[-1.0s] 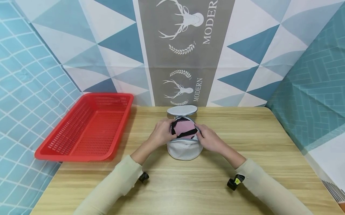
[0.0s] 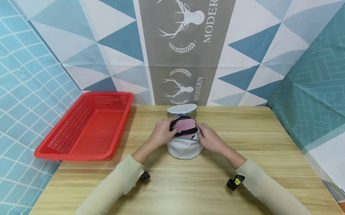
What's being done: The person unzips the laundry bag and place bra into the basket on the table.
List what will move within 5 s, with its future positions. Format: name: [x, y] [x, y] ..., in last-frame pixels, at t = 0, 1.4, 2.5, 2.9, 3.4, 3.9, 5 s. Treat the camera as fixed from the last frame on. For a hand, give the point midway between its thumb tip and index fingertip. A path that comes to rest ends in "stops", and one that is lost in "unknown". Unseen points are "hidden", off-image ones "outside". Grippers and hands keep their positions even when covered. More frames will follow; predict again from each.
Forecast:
pink bra with black straps: [184, 127] [179, 124] [177, 120] [176, 119] [173, 115] [168, 106] [161, 104]
left hand: [173, 127] [167, 125] [163, 119] [162, 116] [160, 111] [153, 104] [147, 101]
right hand: [194, 127] [191, 130] [190, 133] stops

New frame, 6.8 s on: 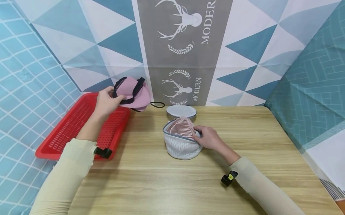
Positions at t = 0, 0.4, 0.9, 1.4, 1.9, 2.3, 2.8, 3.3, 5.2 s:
pink bra with black straps: [132, 93] [126, 91] [115, 90] [106, 88] [106, 90] [103, 94] [100, 98] [102, 102] hidden
left hand: [119, 93] [113, 92] [102, 92] [94, 92] [93, 94] [91, 95] [83, 99] [85, 102] unknown

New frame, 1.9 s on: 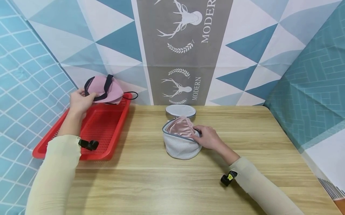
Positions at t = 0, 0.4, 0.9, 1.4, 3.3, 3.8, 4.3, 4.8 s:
pink bra with black straps: [104, 90] [102, 93] [99, 97] [100, 101] hidden hidden [99, 117] [100, 118]
left hand: [91, 93] [89, 95] [81, 99] [83, 101] unknown

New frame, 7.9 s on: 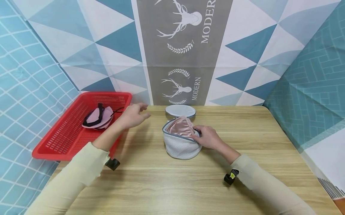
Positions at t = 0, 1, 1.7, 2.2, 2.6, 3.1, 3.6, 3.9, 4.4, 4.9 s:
left hand: [145, 109] [166, 120] [172, 128] [173, 131] [174, 133] [174, 135] [173, 135] [169, 134] [166, 132] [167, 131]

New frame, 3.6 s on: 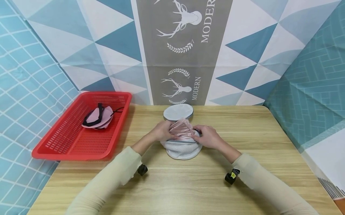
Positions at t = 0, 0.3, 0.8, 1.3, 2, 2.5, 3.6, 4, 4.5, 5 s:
pale pink satin bra: [181, 128] [179, 128] [178, 126] [177, 126] [177, 125] [175, 122] [173, 114] [171, 110] [169, 105] [164, 104]
left hand: [173, 135] [169, 134] [166, 132] [166, 130] [165, 127] [163, 117] [158, 112] [156, 106] [155, 101] [150, 100]

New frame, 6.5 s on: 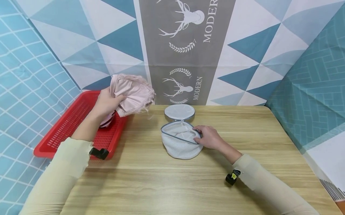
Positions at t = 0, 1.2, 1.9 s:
pale pink satin bra: [132, 94] [107, 92] [96, 92]
left hand: [119, 93] [94, 93] [84, 93]

